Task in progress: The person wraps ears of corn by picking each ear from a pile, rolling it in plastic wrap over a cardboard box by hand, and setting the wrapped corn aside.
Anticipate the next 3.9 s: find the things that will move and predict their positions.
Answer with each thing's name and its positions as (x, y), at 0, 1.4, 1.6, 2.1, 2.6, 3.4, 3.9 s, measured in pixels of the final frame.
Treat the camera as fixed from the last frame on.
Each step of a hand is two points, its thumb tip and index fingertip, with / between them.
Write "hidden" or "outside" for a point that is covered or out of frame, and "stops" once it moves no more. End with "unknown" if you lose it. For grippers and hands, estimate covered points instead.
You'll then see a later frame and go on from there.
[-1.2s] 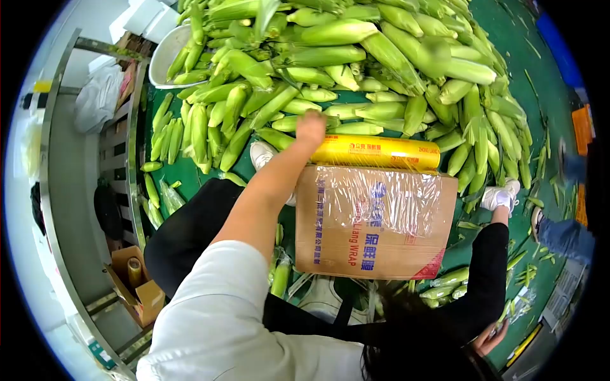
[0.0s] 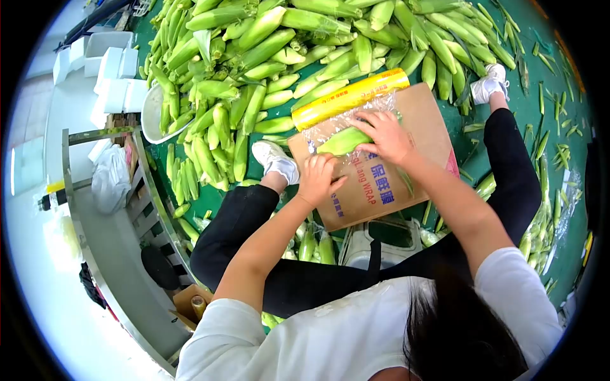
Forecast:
green ear of corn: (349, 140) (377, 206) (392, 273) (435, 249) hidden hidden hidden
clear plastic wrap sheet: (355, 131) (356, 143) (362, 132) (359, 141) (359, 141) (363, 145) (366, 141)
left hand: (342, 170)/(338, 157) (392, 149)/(406, 134) (396, 164)/(406, 143) (391, 232)/(409, 221) (277, 120)/(278, 130) (277, 116)/(286, 129) (293, 132)/(277, 127)
right hand: (360, 145)/(351, 119) (374, 220)/(376, 217) (392, 272)/(386, 275) (430, 273)/(419, 237) (509, 185)/(520, 166) (425, 147)/(425, 153) (435, 143)/(432, 148)

